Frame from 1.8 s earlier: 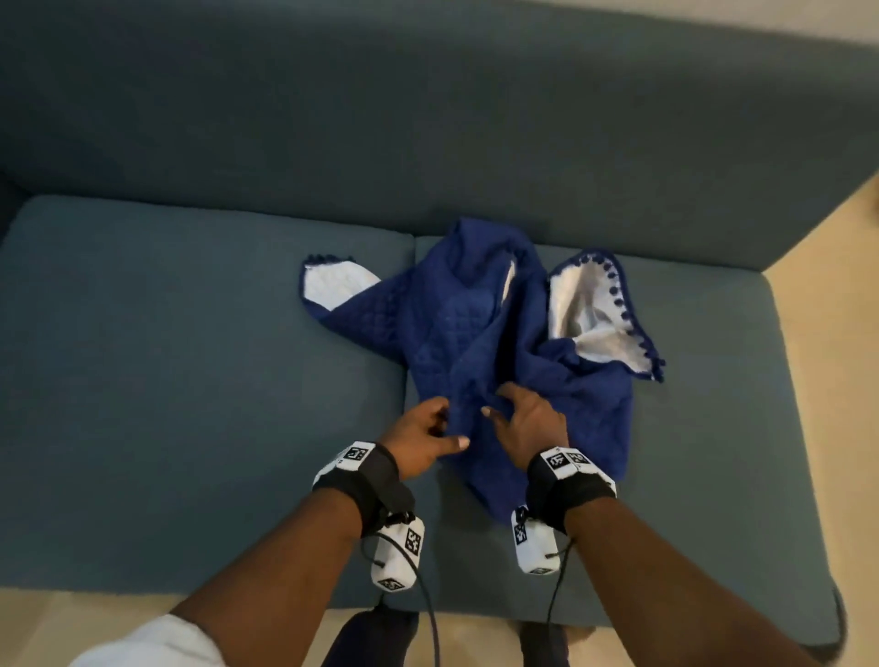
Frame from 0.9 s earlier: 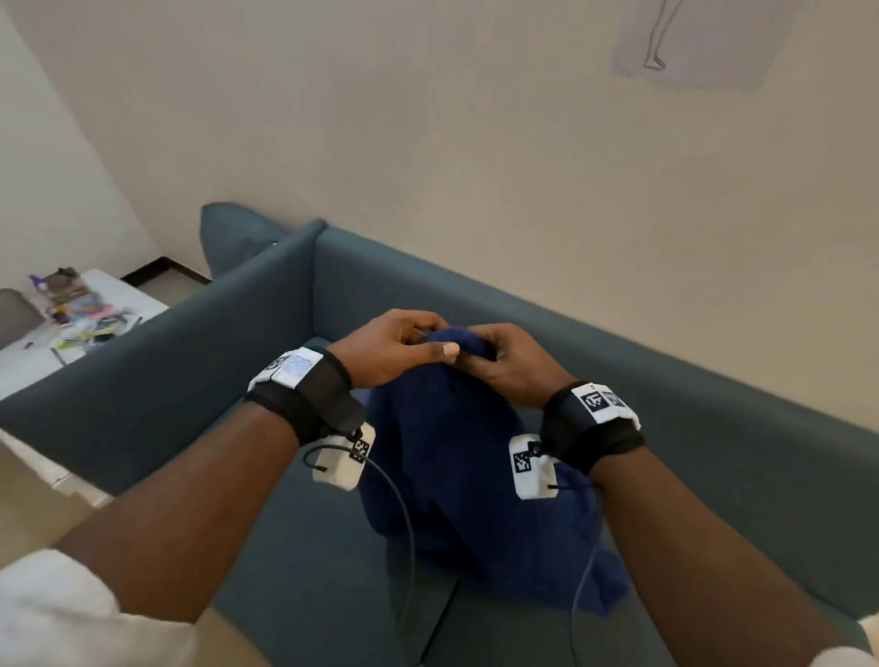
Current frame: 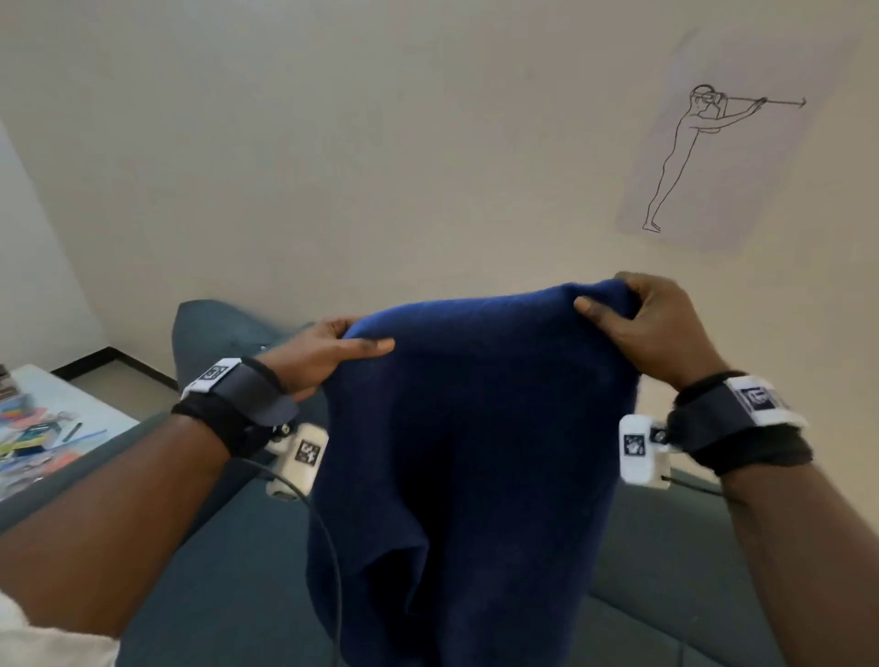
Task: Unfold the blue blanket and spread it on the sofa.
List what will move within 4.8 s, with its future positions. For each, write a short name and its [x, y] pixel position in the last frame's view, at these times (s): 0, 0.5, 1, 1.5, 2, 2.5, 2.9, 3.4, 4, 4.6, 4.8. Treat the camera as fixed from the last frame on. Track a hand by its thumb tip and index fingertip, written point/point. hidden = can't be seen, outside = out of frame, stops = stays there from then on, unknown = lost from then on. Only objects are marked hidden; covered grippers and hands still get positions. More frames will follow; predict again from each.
blue quilted blanket: [470, 468] [460, 533] [514, 491] [501, 542] [490, 559] [504, 527] [482, 527] [478, 521] [462, 571] [457, 557] [447, 556]
left hand: [394, 353]/[396, 349] [473, 396]/[462, 394] [436, 375]/[402, 379] [523, 404]/[531, 393] [460, 426]/[482, 440] [429, 438]/[433, 437] [496, 390]/[495, 390] [435, 394]/[418, 402] [461, 450]/[449, 454] [432, 405]/[411, 403] [446, 392]/[425, 385]
right hand: [582, 304]/[602, 318] [478, 375]/[504, 408] [604, 319]/[636, 361] [525, 371]/[542, 418] [524, 385]/[551, 420] [614, 364]/[624, 386] [529, 347]/[516, 374] [595, 379]/[602, 374] [490, 402]/[488, 412] [542, 404]/[539, 400] [493, 421]/[493, 388]

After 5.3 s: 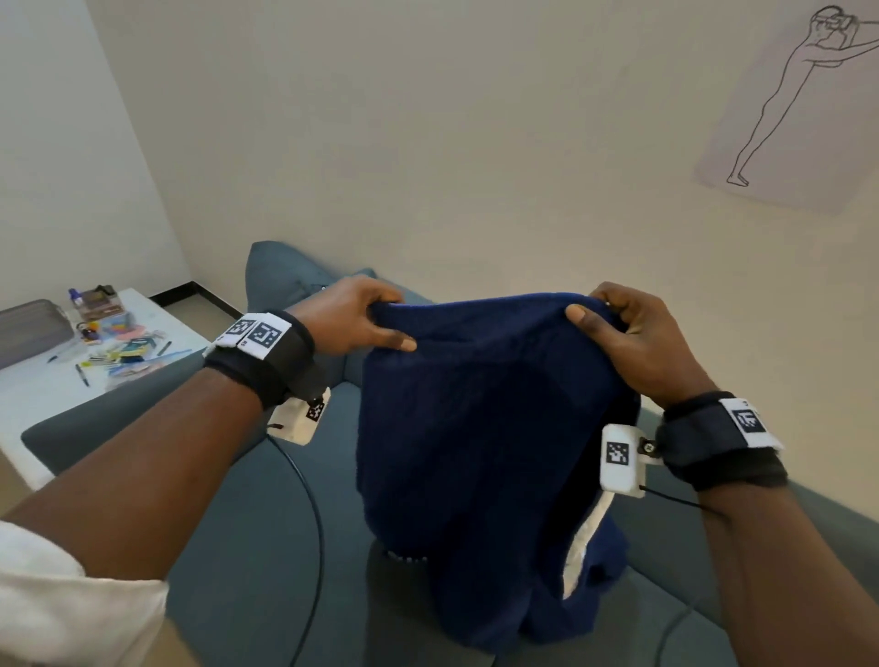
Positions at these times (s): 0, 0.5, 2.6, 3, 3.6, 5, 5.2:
blue quilted blanket: [494, 447] [466, 479] [283, 485] [284, 490] [280, 479] [293, 486] [295, 492]
left hand: [416, 343]/[406, 328] [458, 303]/[455, 301] [103, 539]/[105, 550] [128, 547]/[116, 564] [193, 485]/[189, 500] [163, 504]/[148, 535] unknown
right hand: [573, 309]/[586, 331] [446, 324]/[454, 297] [342, 378]/[340, 382] [340, 377]/[349, 378] [289, 423]/[295, 410] [322, 387]/[336, 383] unknown

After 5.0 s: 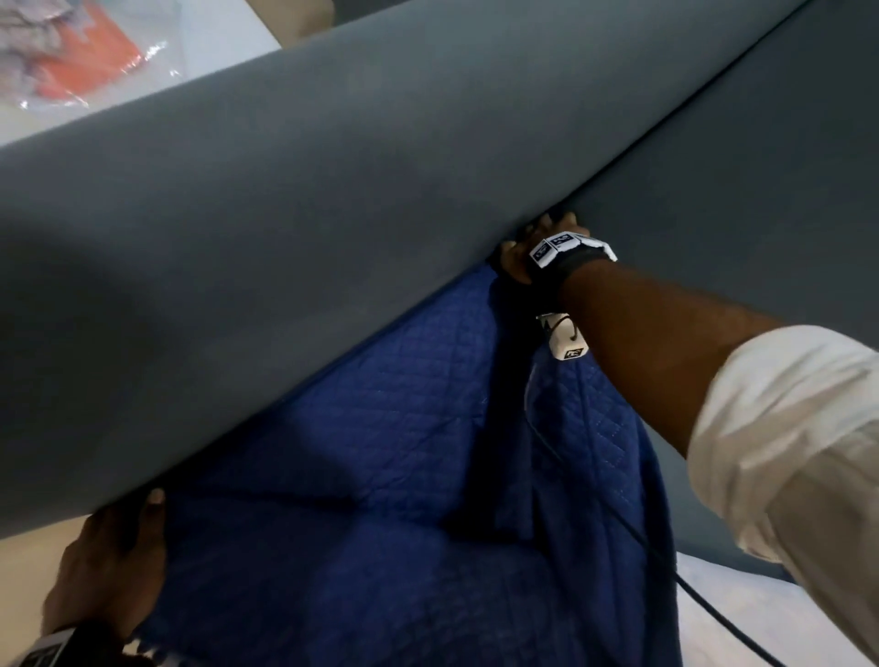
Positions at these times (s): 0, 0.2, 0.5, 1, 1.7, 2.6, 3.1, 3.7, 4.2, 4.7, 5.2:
blue quilted blanket: [439, 502] [438, 502] [435, 503] [442, 513] [516, 582] outside outside outside outside outside outside

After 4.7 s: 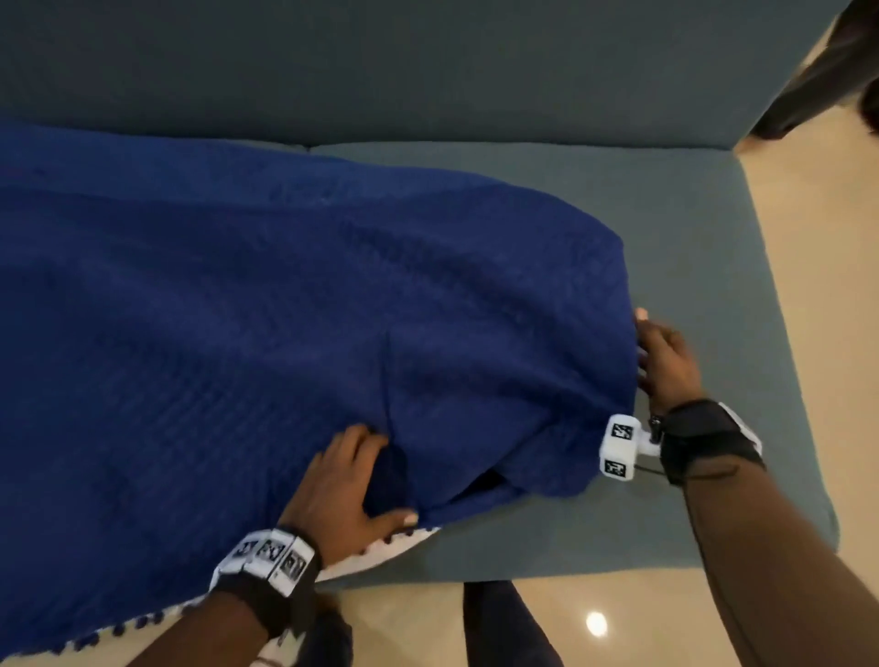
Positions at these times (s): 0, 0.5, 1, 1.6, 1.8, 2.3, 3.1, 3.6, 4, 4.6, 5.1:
blue quilted blanket: [268, 358] [398, 321] [430, 339] [449, 378] [479, 364] [503, 370] [519, 355] [507, 347] [557, 311] [548, 306] [622, 275]
left hand: [416, 515]/[394, 442] [562, 411]/[498, 372] [601, 492]/[562, 418] [618, 580]/[571, 563] [608, 461]/[590, 441] [534, 360]/[508, 310] [549, 301]/[544, 252] [528, 286]/[528, 196] [528, 158]/[513, 146] [513, 169]/[489, 139] [618, 188]/[570, 150]
right hand: [638, 314]/[631, 328] [664, 277]/[650, 273] [777, 367]/[761, 379] [834, 530]/[867, 570] [784, 378]/[799, 382] [672, 217]/[669, 201] [664, 224]/[675, 223] [654, 220]/[654, 222] [847, 132]/[844, 143] [738, 202]/[752, 218] [782, 193]/[789, 202]

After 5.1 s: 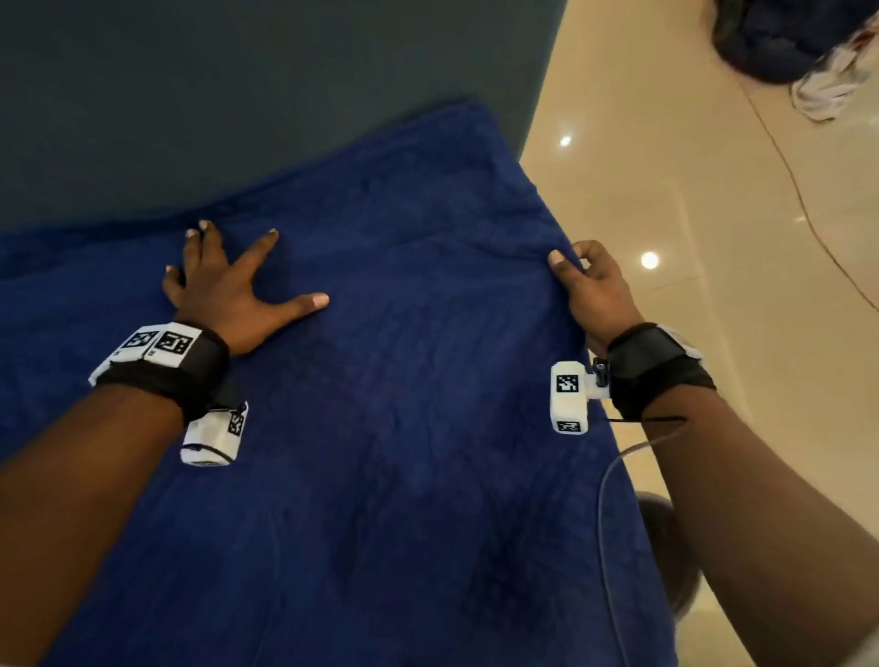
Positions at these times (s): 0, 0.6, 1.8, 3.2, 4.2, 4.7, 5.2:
blue quilted blanket: [357, 413] [342, 423] [349, 424] [255, 444] [216, 478] [277, 474] [337, 450]
left hand: [322, 296]/[270, 231] [373, 308]/[313, 223] [348, 263]/[292, 214] outside outside [152, 525]/[126, 505] [171, 281]/[172, 268]
right hand: [554, 253]/[564, 262] [568, 203]/[558, 237] [531, 185]/[538, 198] [689, 634]/[689, 651] [684, 560]/[670, 553] [565, 355]/[586, 364] [519, 234]/[527, 233]

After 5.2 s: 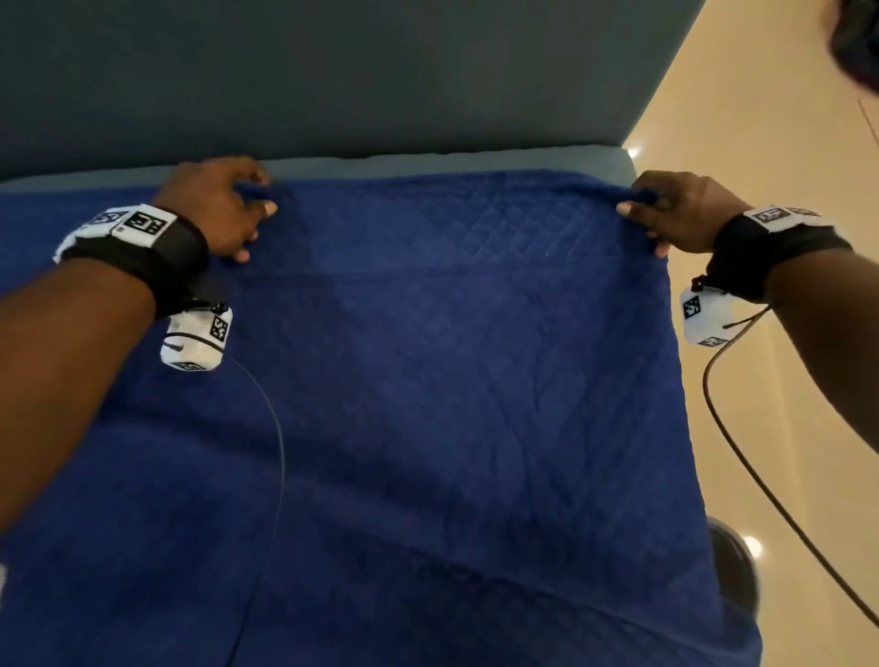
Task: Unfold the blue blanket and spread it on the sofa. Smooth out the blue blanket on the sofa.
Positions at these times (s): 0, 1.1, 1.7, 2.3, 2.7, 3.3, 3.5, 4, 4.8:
blue quilted blanket: [378, 419] [376, 394] [371, 392] [354, 364] [345, 366] [147, 458] [149, 453] [149, 453] outside
left hand: [268, 207]/[270, 195] [332, 212]/[297, 153] [377, 323]/[329, 256] [425, 575]/[375, 466] [437, 603]/[391, 478] outside outside outside outside
right hand: [623, 206]/[630, 207] [590, 172]/[612, 154] [693, 379]/[669, 412] [690, 621]/[675, 629] [753, 661]/outside outside outside outside outside

